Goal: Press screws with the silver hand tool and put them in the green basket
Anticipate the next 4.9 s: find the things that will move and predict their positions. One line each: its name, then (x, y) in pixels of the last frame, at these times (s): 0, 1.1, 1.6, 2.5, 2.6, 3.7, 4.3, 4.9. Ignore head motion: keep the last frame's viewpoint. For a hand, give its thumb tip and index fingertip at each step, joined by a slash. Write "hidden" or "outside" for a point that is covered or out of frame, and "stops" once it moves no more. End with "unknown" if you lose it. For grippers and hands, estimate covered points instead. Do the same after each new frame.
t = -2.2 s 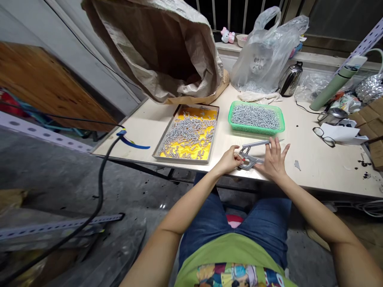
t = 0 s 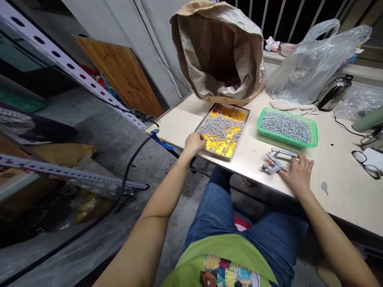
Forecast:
small silver screw: hidden (265, 164) (264, 165) (262, 163) (259, 161) (270, 124) hidden hidden
left hand: (202, 140)/(204, 141) (267, 161)/(266, 162) (263, 166)/(263, 167) (262, 162)/(259, 158) (259, 158)/(257, 160) (271, 124)/(268, 121) (204, 145)/(208, 145) (251, 153)/(249, 152)
right hand: (276, 165)/(288, 157) (275, 164)/(289, 153) (275, 164)/(290, 152) (274, 165)/(284, 160) (274, 166)/(281, 164) (276, 160)/(289, 154) (276, 161)/(285, 154) (275, 162)/(286, 151)

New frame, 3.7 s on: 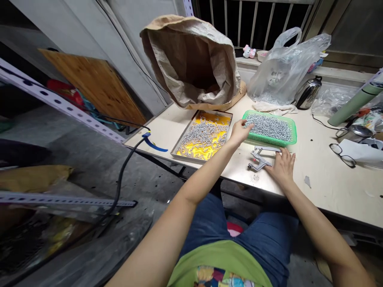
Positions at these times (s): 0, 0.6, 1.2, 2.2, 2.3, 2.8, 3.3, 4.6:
small silver screw: hidden hidden (236, 154) (247, 164) (247, 165) (247, 164) (254, 157) hidden
left hand: (253, 125)/(250, 122) (189, 151)/(193, 151) (235, 155)/(234, 154) (248, 168)/(246, 168) (248, 168)/(246, 167) (252, 156)/(246, 166) (256, 155)/(254, 158) (191, 154)/(190, 154)
right hand: (262, 160)/(274, 152) (262, 161)/(271, 153) (261, 161)/(270, 150) (257, 162)/(269, 148) (257, 162)/(268, 151) (257, 164)/(266, 163) (267, 162)/(282, 155) (267, 165)/(278, 157)

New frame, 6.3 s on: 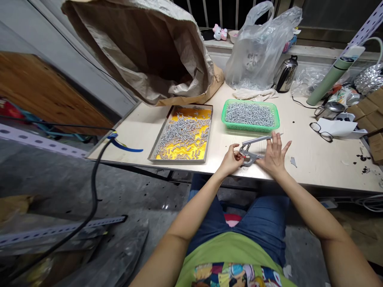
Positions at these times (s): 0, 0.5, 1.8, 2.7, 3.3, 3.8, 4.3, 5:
small silver screw: (243, 157) (244, 158) (244, 118) hidden hidden hidden hidden hidden
small silver screw: hidden hidden hidden (188, 143) (244, 156) (244, 156) (238, 155) (244, 140)
left hand: (244, 160)/(241, 146) (244, 158)/(238, 145) (245, 116)/(241, 112) (192, 145)/(189, 147) (244, 157)/(243, 158) (242, 159)/(243, 160) (238, 153)/(238, 154) (246, 137)/(245, 140)
right hand: (253, 153)/(265, 136) (253, 153)/(262, 143) (255, 152)/(265, 140) (254, 152)/(262, 138) (253, 152)/(263, 136) (252, 152)/(263, 136) (255, 153)/(262, 150) (259, 152)/(271, 141)

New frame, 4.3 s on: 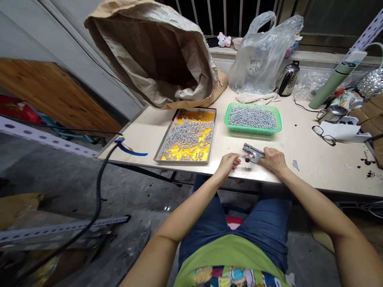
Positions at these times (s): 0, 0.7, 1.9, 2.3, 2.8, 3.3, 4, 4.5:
small silver screw: (241, 157) (246, 143) hidden hidden hidden hidden hidden hidden
small silver screw: hidden hidden hidden (242, 156) (249, 159) (249, 160) (251, 158) (256, 126)
left hand: (240, 155)/(240, 156) (248, 139)/(247, 143) (184, 155)/(179, 154) (244, 155)/(240, 156) (252, 159)/(248, 161) (252, 163)/(249, 164) (257, 158)/(251, 162) (258, 125)/(255, 128)
right hand: (257, 155)/(264, 153) (261, 154)/(273, 144) (261, 155)/(269, 146) (258, 155)/(269, 141) (258, 155)/(269, 140) (258, 155)/(268, 142) (259, 153)/(266, 147) (262, 154)/(274, 143)

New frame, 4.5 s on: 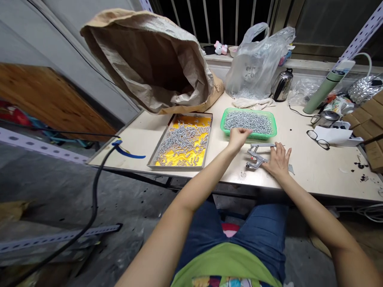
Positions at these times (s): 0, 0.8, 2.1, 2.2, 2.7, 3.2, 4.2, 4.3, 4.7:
left hand: (253, 130)/(250, 133) (179, 162)/(174, 162) (247, 166)/(248, 168) (247, 166)/(247, 168) (247, 164)/(246, 165) (250, 158)/(248, 166) (282, 130)/(286, 133) (281, 183)/(322, 208) unknown
right hand: (258, 158)/(269, 147) (256, 160)/(265, 149) (255, 159)/(265, 143) (255, 159)/(265, 144) (259, 159)/(265, 153) (258, 156)/(263, 154) (255, 154)/(263, 145) stops

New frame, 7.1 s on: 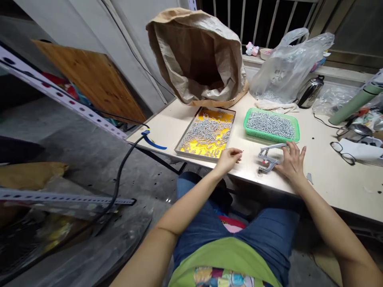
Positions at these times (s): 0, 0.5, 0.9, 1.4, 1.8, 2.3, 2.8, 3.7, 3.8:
silver hand press tool: (269, 160) (265, 161) (264, 162) (263, 163) (263, 164) (260, 160) (266, 158) stops
small silver screw: (242, 151) (257, 164) (257, 165) (256, 165) (256, 166) (255, 162) (259, 160) hidden hidden
left hand: (242, 154)/(240, 152) (258, 165)/(251, 149) (256, 166)/(253, 148) (256, 168)/(252, 150) (258, 169)/(251, 151) (259, 157)/(255, 167) (262, 159)/(259, 161) (200, 153)/(196, 152) (202, 151)/(200, 152)
right hand: (270, 159)/(279, 147) (267, 160)/(278, 146) (267, 160)/(278, 146) (266, 161)/(275, 147) (265, 162)/(274, 150) (266, 160)/(270, 158) (267, 156)/(278, 150) stops

